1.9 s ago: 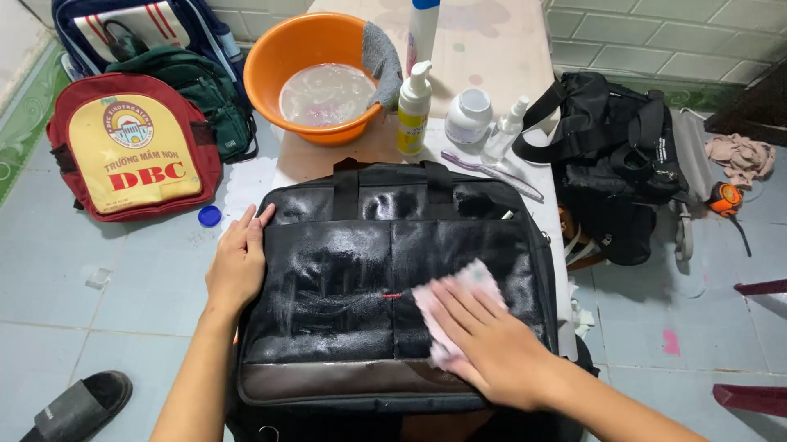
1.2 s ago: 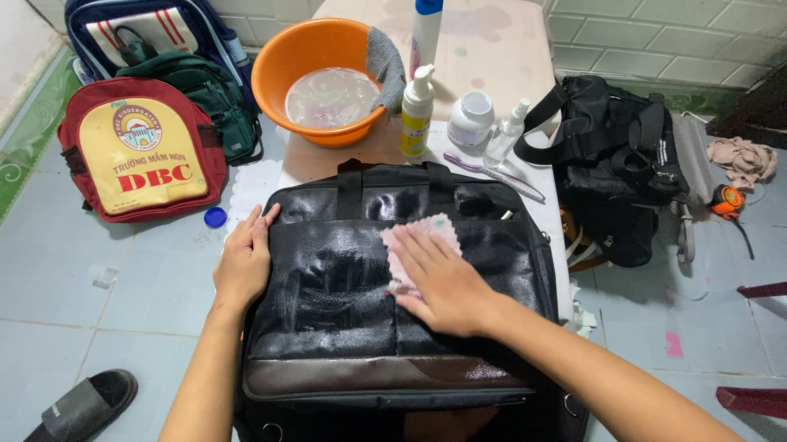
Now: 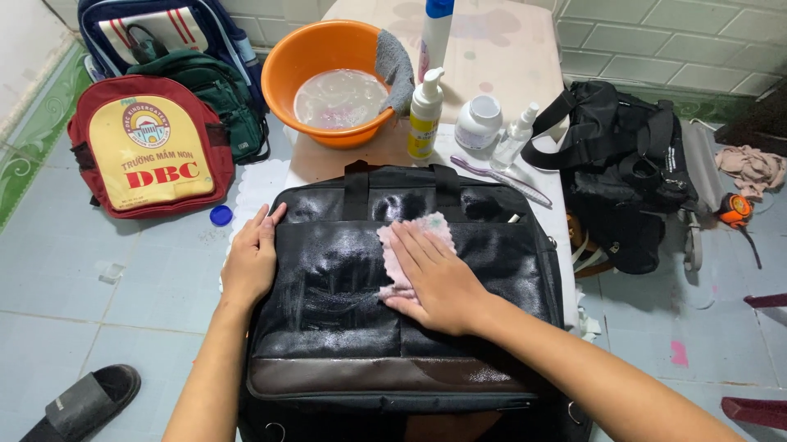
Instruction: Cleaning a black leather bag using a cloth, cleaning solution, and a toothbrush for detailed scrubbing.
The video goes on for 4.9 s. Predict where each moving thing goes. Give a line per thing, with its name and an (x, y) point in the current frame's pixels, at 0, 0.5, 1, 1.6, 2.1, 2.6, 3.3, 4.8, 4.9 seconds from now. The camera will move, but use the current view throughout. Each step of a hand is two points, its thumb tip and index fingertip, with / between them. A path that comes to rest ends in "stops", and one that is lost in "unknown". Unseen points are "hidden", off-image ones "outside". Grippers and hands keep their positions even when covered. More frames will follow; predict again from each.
pink and grey cleaning cloth: (413, 252) (336, 240) (334, 300) (292, 240) (303, 254) (294, 271) (295, 253) (373, 255) (367, 254)
left hand: (268, 220)/(285, 201) (259, 218)/(280, 199) (262, 220)/(283, 207) (237, 211)/(280, 204) (240, 211)/(282, 202) (235, 211)/(283, 202) stops
right hand: (387, 303)/(391, 235) (320, 289)/(309, 232) (332, 349)/(307, 303) (272, 285)/(260, 236) (291, 301)/(270, 257) (293, 309)/(257, 285) (302, 291)/(266, 263) (365, 311)/(343, 246) (355, 314)/(340, 236)

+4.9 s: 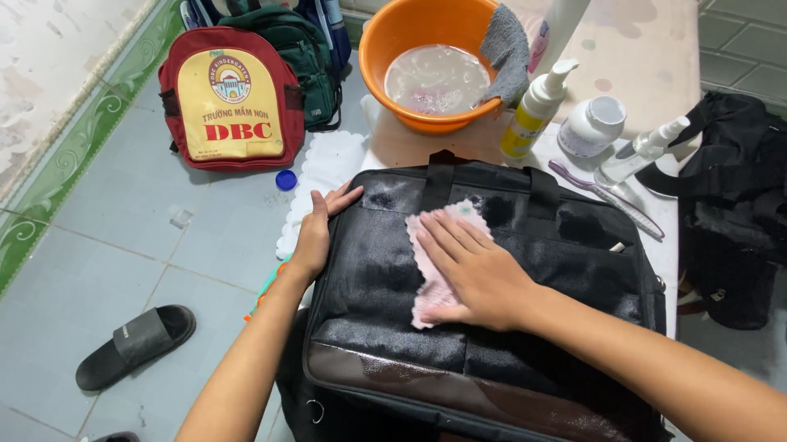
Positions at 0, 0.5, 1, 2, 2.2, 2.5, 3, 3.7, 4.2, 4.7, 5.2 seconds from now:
pink and grey cleaning cloth: (445, 258) (359, 269) (351, 228) (356, 231) (358, 316) (440, 246) (332, 217) (426, 259) (407, 241) (368, 296) (619, 326)
black leather bag with brown trim: (483, 303) (483, 296) (482, 299) (477, 299) (479, 300) (481, 296) (469, 292) (475, 299) stops
left hand: (314, 184)/(365, 182) (316, 184)/(364, 181) (308, 178)/(352, 177) (308, 181)/(358, 178) (312, 189)/(362, 186) (311, 185)/(361, 179) (286, 184)/(338, 174) (320, 184)/(359, 184) (325, 189)/(357, 184) (325, 193)/(354, 196) (328, 193)/(357, 193)
right hand: (422, 320)/(419, 233) (338, 328)/(327, 260) (304, 289)/(328, 194) (333, 258)/(340, 209) (354, 358)/(335, 305) (421, 281)/(417, 224) (309, 246)/(310, 197) (402, 297)/(408, 237) (376, 276)/(392, 213) (346, 337)/(346, 263) (583, 353)/(628, 287)

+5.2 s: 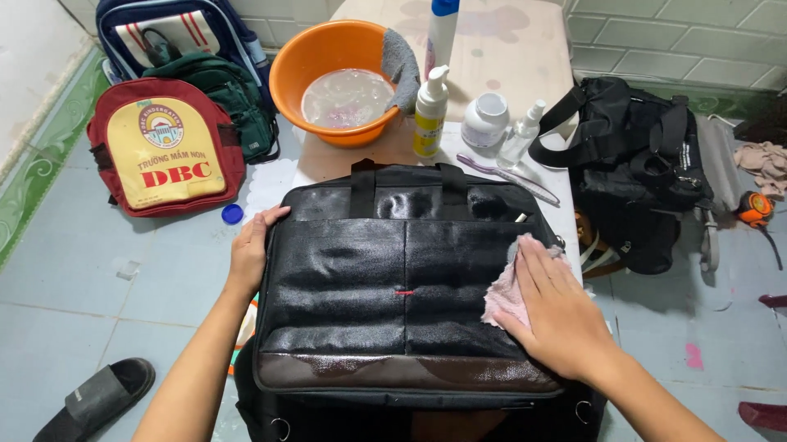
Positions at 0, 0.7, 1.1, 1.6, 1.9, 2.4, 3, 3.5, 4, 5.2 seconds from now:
pink and grey cleaning cloth: (521, 285) (395, 252) (284, 263) (400, 329) (515, 340) (351, 333) (267, 342) (408, 327) (390, 305) (454, 291)
left hand: (259, 214)/(290, 212) (255, 213)/(289, 206) (257, 213)/(285, 207) (278, 225)/(287, 212) (281, 223)/(290, 210) (280, 222)/(289, 209) (283, 222)/(294, 210) (277, 220)/(282, 201) stops
right hand: (498, 314)/(523, 250) (374, 294)/(379, 231) (262, 310)/(265, 241) (391, 373)/(378, 313) (501, 383)/(493, 316) (357, 374)/(329, 318) (285, 377)/(239, 351) (426, 364)/(384, 324) (365, 351)/(377, 277) (416, 332)/(443, 280)

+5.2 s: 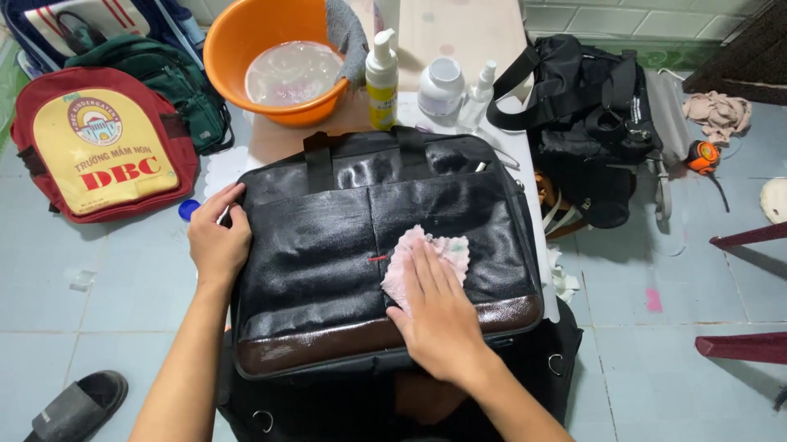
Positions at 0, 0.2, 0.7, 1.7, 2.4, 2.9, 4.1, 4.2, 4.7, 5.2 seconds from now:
pink and grey cleaning cloth: (424, 264) (465, 233) (444, 194) (480, 161) (449, 175) (469, 184) (395, 172) (394, 170) (350, 168) (334, 178)
right hand: (391, 309)/(411, 254) (427, 266)/(452, 223) (413, 219)/(428, 175) (453, 169)/(486, 146) (428, 184)/(433, 165) (453, 174)/(455, 162) (387, 191)/(379, 172) (387, 194)/(382, 168) (340, 189)/(335, 169) (330, 195)/(319, 172)

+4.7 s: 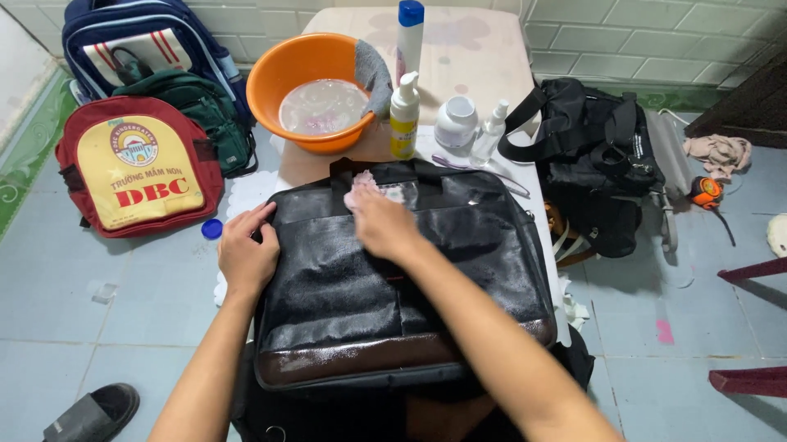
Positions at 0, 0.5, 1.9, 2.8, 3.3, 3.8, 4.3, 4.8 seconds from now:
pink and grey cleaning cloth: (369, 194) (355, 202) (291, 216) (292, 207) (286, 211) (279, 215) (295, 211) (378, 238)
left hand: (263, 227)/(273, 204) (261, 228)/(269, 205) (258, 233)/(264, 207) (253, 221)/(230, 200) (258, 218)/(238, 199) (258, 218)/(243, 201) (266, 215)/(251, 201) (264, 217)/(257, 205)
right hand: (360, 212)/(355, 194) (351, 218)/(342, 196) (299, 242)/(277, 238) (310, 225)/(278, 211) (293, 242)/(268, 223) (275, 254)/(261, 227) (284, 244)/(276, 217) (370, 292)/(359, 244)

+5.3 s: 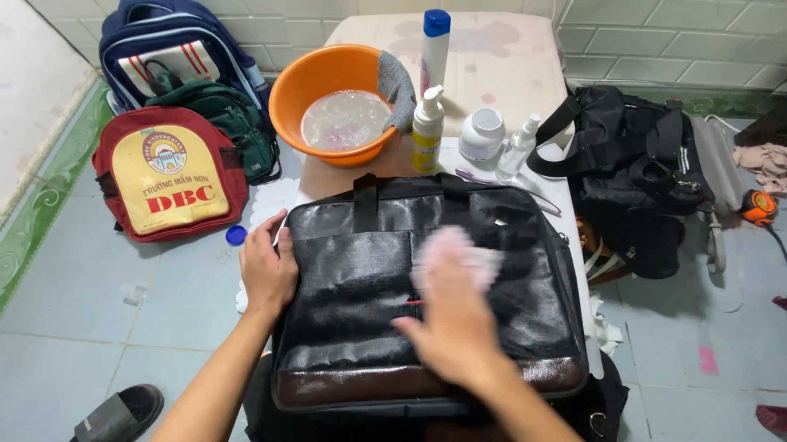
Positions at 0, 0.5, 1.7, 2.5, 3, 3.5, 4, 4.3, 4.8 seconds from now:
pink and grey cleaning cloth: (455, 260) (457, 323) (447, 257) (539, 325) (506, 282) (479, 316) (431, 324) (496, 248) (535, 260)
right hand: (402, 321)/(437, 253) (428, 402)/(417, 332) (408, 313)/(427, 259) (553, 313)/(566, 283) (482, 314)/(508, 260) (463, 361)/(474, 292) (415, 378)/(427, 303) (449, 273)/(496, 227) (494, 288)/(531, 241)

